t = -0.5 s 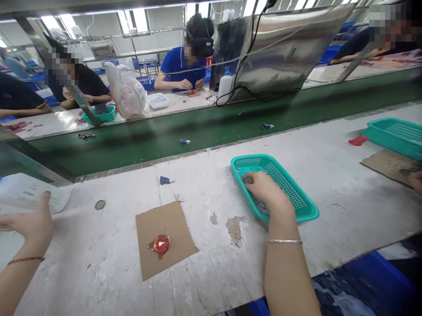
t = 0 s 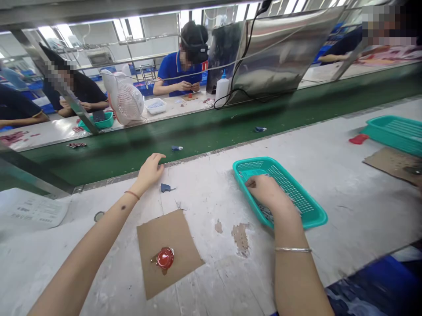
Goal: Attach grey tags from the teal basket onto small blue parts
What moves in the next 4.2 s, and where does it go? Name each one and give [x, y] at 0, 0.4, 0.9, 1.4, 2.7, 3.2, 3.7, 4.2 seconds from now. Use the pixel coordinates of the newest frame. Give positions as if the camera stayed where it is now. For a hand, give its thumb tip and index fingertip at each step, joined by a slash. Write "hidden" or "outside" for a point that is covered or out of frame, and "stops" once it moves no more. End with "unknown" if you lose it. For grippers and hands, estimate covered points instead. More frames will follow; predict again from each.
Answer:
small blue part: [177, 148] [174, 150] [153, 172] [120, 235] [127, 235] [129, 234] [135, 237] [135, 238]
small grey tag: hidden hidden [229, 175] [162, 224] [152, 257] [154, 253] [150, 231] [145, 237]
left hand: [161, 164]/[166, 158] [177, 152]/[176, 147] [153, 168]/[156, 164] [130, 218]/[134, 220] [135, 232]/[138, 225] [137, 233]/[139, 226] [144, 238]/[145, 232] [146, 240]/[147, 234]
right hand: [254, 189]/[244, 189] [253, 187]/[243, 182] [228, 173]/[228, 171] [168, 222]/[163, 228] [156, 255]/[153, 260] [156, 251]/[151, 253] [150, 233]/[150, 228] [147, 238]/[142, 236]

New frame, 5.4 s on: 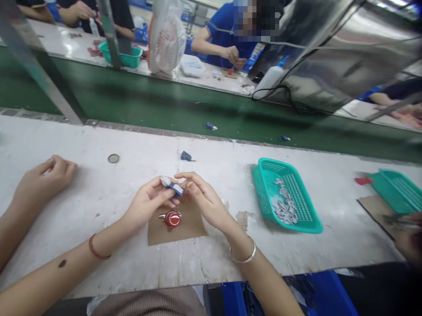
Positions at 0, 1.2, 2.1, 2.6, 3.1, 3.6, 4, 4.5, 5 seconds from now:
small blue part: [173, 186] [123, 113] [123, 113] [123, 113] [123, 113] [123, 113] [123, 113] [123, 113] hidden
small blue part: [211, 126] [211, 126] [160, 175] [159, 185] [167, 193] [167, 194] [169, 201] [180, 194] [151, 125]
small grey tag: hidden [270, 167] [187, 200] [178, 217] [179, 190] [172, 196] [176, 202] [186, 198] hidden
left hand: [177, 189]/[177, 185] [189, 123]/[192, 116] [162, 175]/[159, 174] [163, 187]/[161, 183] [170, 196]/[168, 193] [171, 198]/[168, 194] [173, 204]/[173, 200] [185, 196]/[186, 192] [156, 125]/[154, 122]
right hand: [189, 181]/[178, 179] [269, 173]/[263, 169] [192, 198]/[188, 199] [182, 216]/[175, 219] [179, 192]/[179, 187] [171, 198]/[172, 195] [174, 199]/[177, 198] [184, 188]/[177, 182] [289, 187]/[286, 186]

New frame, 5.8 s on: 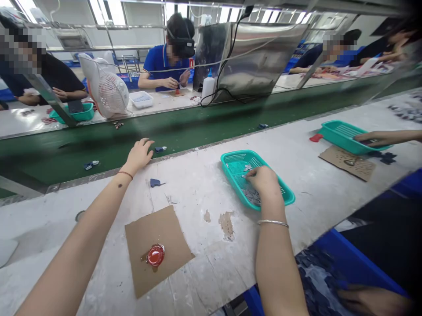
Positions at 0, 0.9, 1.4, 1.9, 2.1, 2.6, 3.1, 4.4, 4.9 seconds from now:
small blue part: [160, 148] [102, 212] [100, 239] [97, 242] [96, 244] [96, 245] [99, 247] [108, 248] [103, 252]
small grey tag: hidden [209, 171] [150, 220] [153, 224] [154, 223] [156, 221] [140, 259] [133, 237] [133, 241]
left hand: [152, 152]/[154, 145] [115, 203]/[116, 198] [119, 230]/[120, 224] [119, 231]/[120, 226] [118, 231]/[119, 226] [119, 233]/[122, 227] [122, 233]/[125, 227] [134, 242]/[130, 238] [133, 244]/[131, 236]
right hand: [249, 178]/[246, 177] [207, 175]/[213, 176] [154, 222]/[149, 225] [159, 223]/[154, 227] [159, 222]/[153, 227] [160, 221]/[155, 224] [143, 258]/[138, 268] [137, 237]/[130, 235] [127, 245]/[134, 237]

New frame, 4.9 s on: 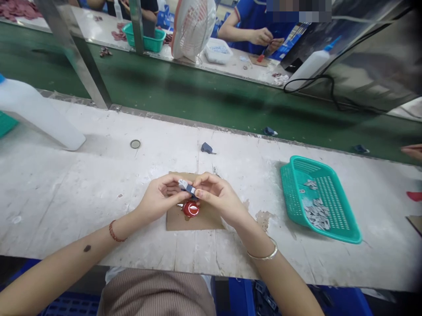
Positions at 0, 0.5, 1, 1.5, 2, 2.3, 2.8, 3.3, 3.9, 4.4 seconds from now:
small blue part: [189, 188] [247, 181] [190, 110] [185, 99] [166, 94] [166, 94] [166, 94] [166, 94] [166, 94] hidden
small blue part: [270, 132] [270, 132] [270, 132] [270, 132] [270, 132] [262, 117] [233, 144] [181, 175] [180, 177] [180, 178]
small grey tag: [194, 191] [224, 185] hidden hidden hidden hidden hidden hidden hidden hidden
small grey tag: hidden hidden hidden hidden hidden [308, 185] [305, 179] [237, 178] [207, 196] [199, 208]
left hand: [193, 194]/[190, 186] [223, 185]/[221, 180] [187, 118]/[184, 111] [182, 103]/[179, 99] [243, 123]/[244, 117] [248, 115]/[246, 115] [212, 141]/[211, 138] [178, 176]/[174, 174] [179, 178]/[174, 176] [181, 180]/[174, 177]
right hand: [193, 192]/[196, 189] [229, 183]/[223, 182] [327, 191]/[322, 193] [313, 193]/[307, 193] [306, 183]/[304, 185] [305, 179]/[308, 184] [306, 178]/[306, 178] [242, 180]/[241, 177] [209, 195]/[204, 195] [203, 208]/[196, 211]

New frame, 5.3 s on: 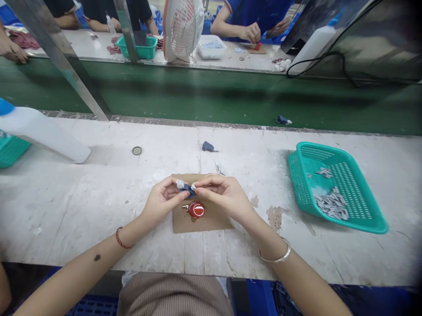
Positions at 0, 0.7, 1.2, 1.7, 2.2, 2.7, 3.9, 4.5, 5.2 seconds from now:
small blue part: [187, 188] [194, 194] [252, 173] [205, 128] [185, 103] [175, 106] [175, 106] [175, 106] hidden
small blue part: [284, 120] [284, 120] [284, 120] [284, 120] [284, 120] [284, 120] [181, 191] [182, 200] [211, 199]
small grey tag: [194, 188] [197, 197] hidden hidden hidden hidden hidden hidden hidden
small grey tag: hidden hidden hidden hidden hidden [257, 162] [222, 186] [210, 202] [217, 200]
left hand: [191, 192]/[186, 190] [192, 197]/[192, 192] [221, 178]/[222, 167] [197, 124]/[189, 121] [181, 108]/[178, 105] [230, 112]/[231, 104] [171, 192]/[168, 185] [179, 201]/[179, 195] [213, 203]/[211, 197]
right hand: [194, 190]/[193, 187] [197, 189]/[194, 190] [216, 168]/[207, 160] [331, 169]/[326, 164] [326, 177]/[316, 174] [262, 161]/[256, 160] [227, 185]/[222, 186] [210, 202]/[206, 201] [218, 199]/[214, 198]

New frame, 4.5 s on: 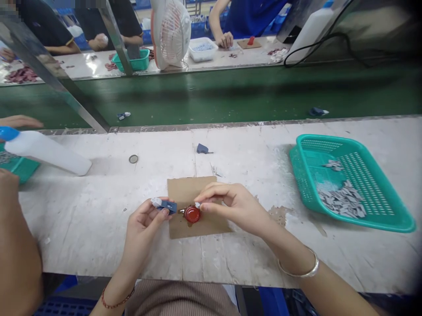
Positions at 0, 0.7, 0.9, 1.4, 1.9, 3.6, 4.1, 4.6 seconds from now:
small blue part: [166, 205] [192, 205] [193, 208] [192, 203] [196, 200] [147, 120] [133, 120] [133, 120]
small blue part: [318, 111] [318, 111] [318, 111] [318, 111] [318, 111] [318, 111] [318, 111] [280, 87]
small grey tag: [198, 205] [202, 203] [203, 208] [205, 206] [213, 205] hidden hidden hidden
left hand: [169, 206]/[170, 200] [200, 206]/[199, 201] [200, 210]/[199, 203] [203, 206]/[204, 198] [210, 203]/[207, 193] [160, 109]/[157, 110] [212, 112]/[212, 109] [222, 111]/[221, 111]
right hand: [198, 205]/[194, 205] [203, 203]/[199, 201] [203, 208]/[203, 210] [212, 195]/[202, 199] [211, 190]/[199, 192] unknown

